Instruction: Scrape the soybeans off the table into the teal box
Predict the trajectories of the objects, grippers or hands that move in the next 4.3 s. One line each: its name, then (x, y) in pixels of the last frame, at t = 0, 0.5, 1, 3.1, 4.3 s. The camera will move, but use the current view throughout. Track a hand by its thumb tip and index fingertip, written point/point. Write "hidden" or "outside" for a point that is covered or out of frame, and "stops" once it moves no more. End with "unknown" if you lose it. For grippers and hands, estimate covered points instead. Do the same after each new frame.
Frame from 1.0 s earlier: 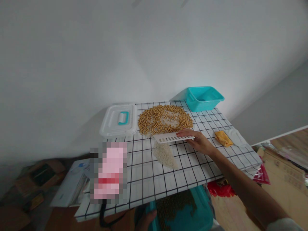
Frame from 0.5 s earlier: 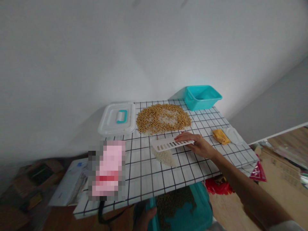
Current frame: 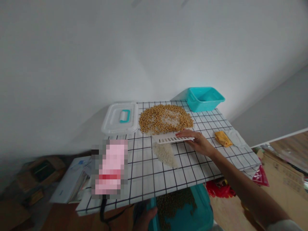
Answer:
white slotted plastic scraper: (172, 138) (172, 136) (172, 144) (171, 146) (168, 147)
right hand: (185, 140)/(178, 137) (183, 137)/(177, 134) (184, 145)/(177, 142) (184, 146)/(177, 143) (181, 146)/(174, 144)

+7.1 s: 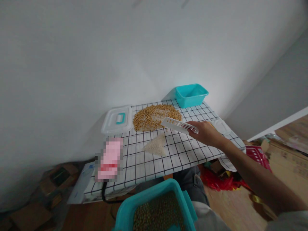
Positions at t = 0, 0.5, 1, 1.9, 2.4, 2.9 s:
white slotted plastic scraper: (179, 126) (205, 109) (232, 108) (225, 97) (202, 85) (203, 78)
empty teal plastic box: (191, 95) (191, 95) (191, 95) (191, 95) (185, 91) (187, 84)
right hand: (190, 131)/(183, 126) (213, 114)/(211, 111) (249, 105)/(229, 108) (236, 94)/(231, 96) (210, 81)/(207, 82) (212, 73)/(209, 75)

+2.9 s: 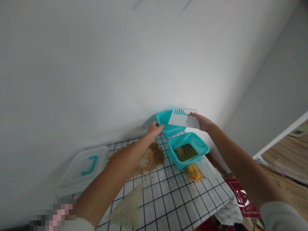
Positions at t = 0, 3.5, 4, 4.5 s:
white slotted plastic scraper: (183, 118) (131, 203) (128, 200) (137, 191)
right hand: (190, 114)/(189, 116) (152, 199)/(136, 204) (140, 196)/(130, 196) (149, 197)/(141, 190)

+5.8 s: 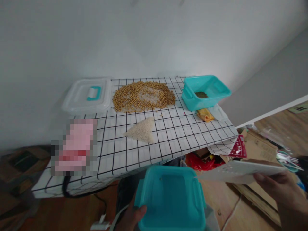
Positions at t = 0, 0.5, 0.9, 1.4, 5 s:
white slotted plastic scraper: (243, 171) (293, 132) (267, 56) (253, 59) (154, 113)
empty teal plastic box: (169, 177) (168, 167) (201, 43) (214, 39) hidden
right hand: (252, 172)/(247, 165) outside/(304, 123) (298, 47)/(284, 46) (272, 50)/(260, 53) (163, 116)/(157, 112)

